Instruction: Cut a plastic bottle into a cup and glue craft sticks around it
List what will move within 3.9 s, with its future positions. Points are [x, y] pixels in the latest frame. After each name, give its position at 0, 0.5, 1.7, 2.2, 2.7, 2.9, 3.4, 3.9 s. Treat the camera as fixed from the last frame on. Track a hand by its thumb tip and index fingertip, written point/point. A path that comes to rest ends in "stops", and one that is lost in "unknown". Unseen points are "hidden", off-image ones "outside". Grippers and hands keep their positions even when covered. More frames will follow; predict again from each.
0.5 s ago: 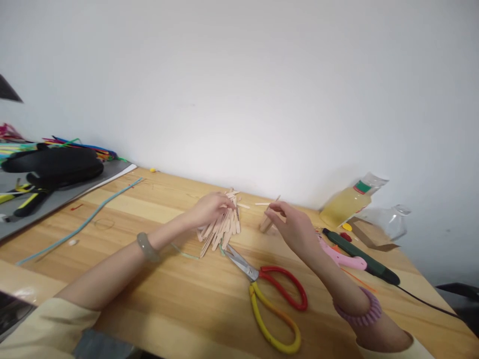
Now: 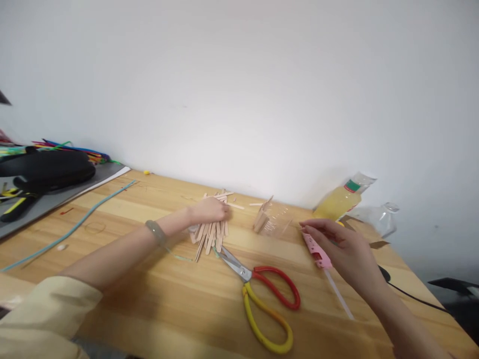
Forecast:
clear plastic cup with craft sticks glued on: [272, 219] [272, 219] [272, 219] [272, 219] [272, 219] [272, 220] [272, 221] [287, 209]
pink hot glue gun: [317, 251] [317, 251] [317, 251] [317, 251] [317, 251] [317, 251] [322, 244] [398, 277]
single wooden craft stick: [257, 204] [257, 204] [257, 204] [258, 202] [296, 225] [304, 249] [287, 260] [287, 260]
pile of wooden craft sticks: [212, 225] [212, 223] [197, 220] [201, 212] stops
left hand: [224, 214]/[221, 219] [211, 201]/[219, 203] [216, 189]/[223, 191] [253, 206]/[254, 199] [275, 218]/[275, 220] [287, 237]/[283, 239] [252, 210]/[265, 218] [280, 227]/[276, 225]
right hand: [307, 226]/[302, 227] [313, 231]/[307, 232] [306, 233]/[302, 233] [321, 238]/[316, 240] [323, 235]/[314, 227] [342, 252]/[328, 242] [327, 253]/[326, 240] [362, 277]/[339, 247]

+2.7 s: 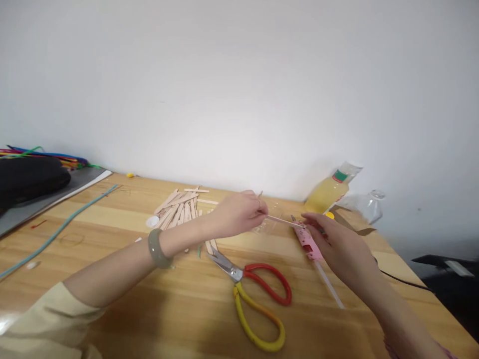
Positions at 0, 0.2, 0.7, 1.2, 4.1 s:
clear plastic cup with craft sticks glued on: [268, 216] [266, 217] [261, 217] [273, 204] [266, 212]
pink hot glue gun: [308, 242] [308, 242] [312, 235] [382, 269] [337, 286]
single wooden craft stick: [283, 220] [292, 245] [277, 256] stops
left hand: [263, 214]/[263, 216] [276, 233]/[272, 235] [241, 207]/[254, 214] [268, 224]/[264, 222] [255, 222]/[253, 221]
right hand: [311, 228]/[302, 220] [331, 242]/[318, 233] [317, 244]/[316, 231] [348, 268]/[325, 240] [328, 279]/[331, 282]

